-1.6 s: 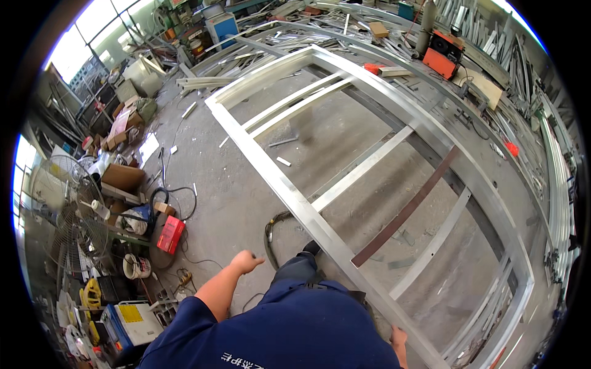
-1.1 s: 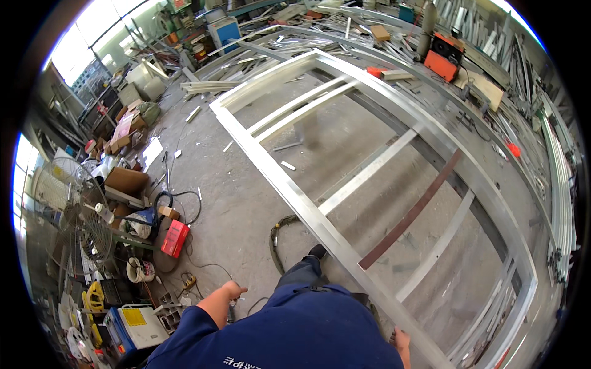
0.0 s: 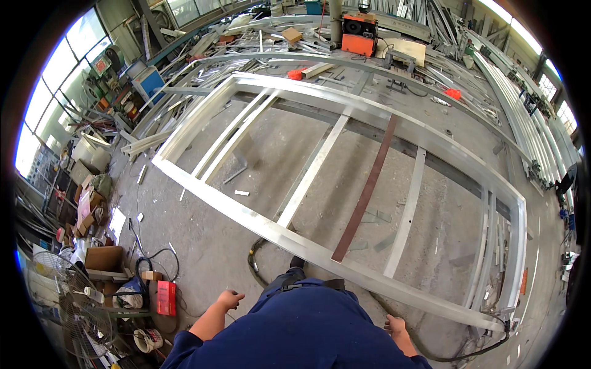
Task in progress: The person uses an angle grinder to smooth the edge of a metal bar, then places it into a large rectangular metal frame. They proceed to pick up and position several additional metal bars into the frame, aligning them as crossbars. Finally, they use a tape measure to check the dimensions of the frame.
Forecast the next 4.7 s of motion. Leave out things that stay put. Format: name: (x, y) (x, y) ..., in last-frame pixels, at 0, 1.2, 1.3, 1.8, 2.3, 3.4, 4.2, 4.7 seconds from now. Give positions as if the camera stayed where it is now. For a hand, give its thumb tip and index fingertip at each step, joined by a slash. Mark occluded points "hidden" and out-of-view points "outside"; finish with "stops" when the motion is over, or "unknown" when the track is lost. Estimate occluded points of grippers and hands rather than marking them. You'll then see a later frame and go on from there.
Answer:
left hand: (244, 295)/(239, 299) (195, 286)/(194, 287) (182, 284)/(182, 286) (168, 299)/(169, 301) (145, 267)/(147, 271) (145, 185)/(146, 187) (139, 204)/(140, 206) (138, 209)/(139, 211)
right hand: (388, 315)/(388, 318) (329, 308)/(333, 316) (307, 296)/(315, 302) (248, 261)/(261, 261) (204, 222)/(214, 226) (174, 268)/(177, 274) (189, 271)/(192, 277) (187, 261)/(190, 266)

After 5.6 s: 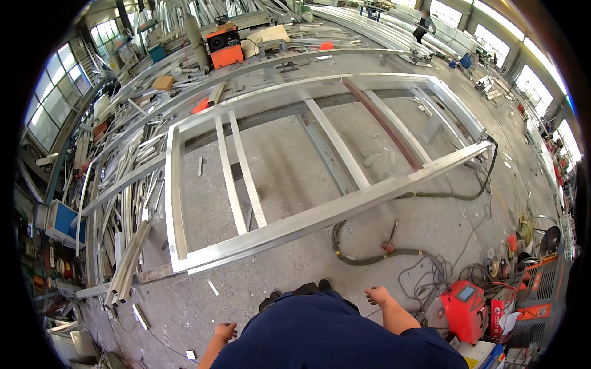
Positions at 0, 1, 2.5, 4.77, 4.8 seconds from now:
left hand: (237, 324)/(234, 326) (240, 328)/(237, 331) (243, 329)/(240, 332) (244, 333)/(244, 338) (243, 334)/(244, 339)

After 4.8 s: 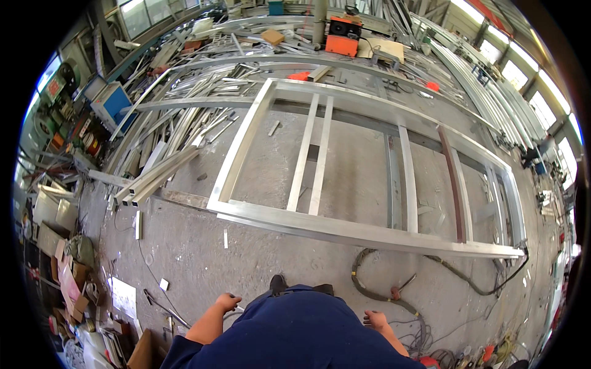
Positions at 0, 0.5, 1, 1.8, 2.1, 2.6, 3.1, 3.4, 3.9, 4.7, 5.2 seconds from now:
aluminum square tube with two drilled holes: (162, 173) (162, 173) (162, 173) (162, 173) (161, 173) (167, 170) (179, 158) (227, 148) (337, 152) (364, 153) (366, 152)
left hand: (240, 299)/(236, 303) (227, 308)/(225, 314) (218, 294)/(217, 301) (145, 200)/(139, 201) (142, 188)/(133, 186) (153, 181)/(154, 186) (170, 197)/(170, 195) (197, 200)/(201, 195) (313, 202)/(308, 196) (372, 212)/(355, 206) (372, 217)/(352, 205)
right hand: (365, 311)/(365, 314) (348, 287)/(349, 291) (335, 259)/(337, 264) (285, 245)/(291, 250) (268, 263)/(274, 271) (252, 279)/(259, 287) (263, 330)/(266, 334) (291, 332)/(291, 334) (358, 284)/(358, 285) (414, 259)/(414, 261) (405, 250)/(405, 250)

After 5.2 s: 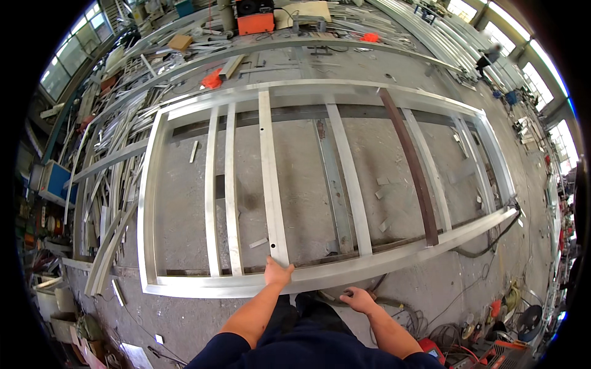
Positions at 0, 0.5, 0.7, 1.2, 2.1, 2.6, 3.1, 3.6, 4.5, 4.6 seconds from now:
left hand: (292, 267)/(266, 257) (289, 268)/(268, 260) (287, 266)/(268, 261) (249, 274)/(238, 273) (220, 316)/(217, 319) (220, 309)/(217, 310) (221, 311)/(219, 313) (221, 315)/(219, 318) (210, 364)/(213, 367) (200, 363)/(204, 365)
right hand: (342, 297)/(346, 292) (348, 307)/(356, 302) (350, 310)/(356, 305) (365, 314)/(366, 315) (361, 297)/(361, 299) (363, 306)/(362, 309) (363, 304)/(363, 307) (360, 302)/(361, 305) (320, 316)/(326, 311) (303, 320)/(310, 317)

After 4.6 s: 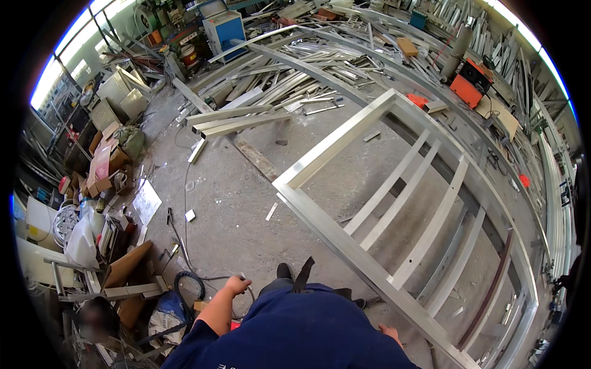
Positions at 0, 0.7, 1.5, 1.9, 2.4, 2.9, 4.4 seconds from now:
aluminum square tube: (247, 124) (247, 124) (247, 124) (247, 120) (257, 119) (261, 122) (489, 318)
left hand: (251, 282)/(247, 284) (210, 203)/(208, 207) (212, 132)/(207, 144) (213, 133)/(213, 139) (241, 126)/(238, 134) (252, 115)/(249, 124) (469, 356)/(462, 353)
right hand: (379, 325)/(379, 327) (324, 256)/(328, 264) (263, 246)/(263, 258) (256, 227)/(256, 237) (239, 234)/(238, 243) (223, 268)/(222, 273) outside

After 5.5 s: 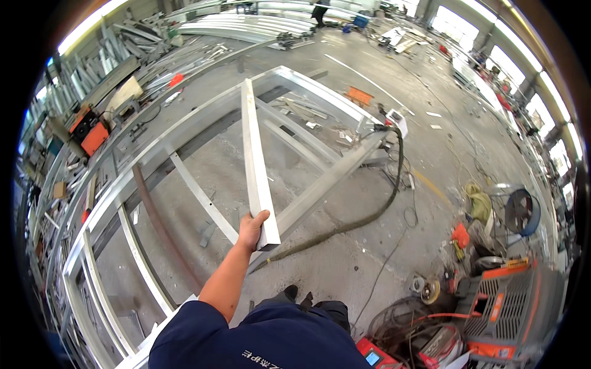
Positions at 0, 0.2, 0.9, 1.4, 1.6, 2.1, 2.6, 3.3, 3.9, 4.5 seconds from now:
aluminum square tube: (254, 161) (273, 145) (296, 115) (296, 117) (293, 120) (296, 130) (292, 130) (294, 124) stops
left hand: (267, 212)/(265, 212) (295, 183)/(290, 187) (338, 133)/(328, 139) (345, 139)/(328, 147) (342, 144)/(324, 151) (341, 149)/(323, 157) (339, 153)/(322, 162) (326, 211)/(312, 225) (340, 298)/(339, 310) (293, 367)/outside
right hand: (366, 355)/(365, 357) (388, 326)/(387, 329) (442, 219)/(441, 223) (446, 196)/(445, 201) (443, 175)/(442, 179) (442, 169)/(443, 173) (439, 164)/(439, 168) (420, 178)/(418, 181) (396, 198)/(396, 201) (337, 231)/(340, 230)

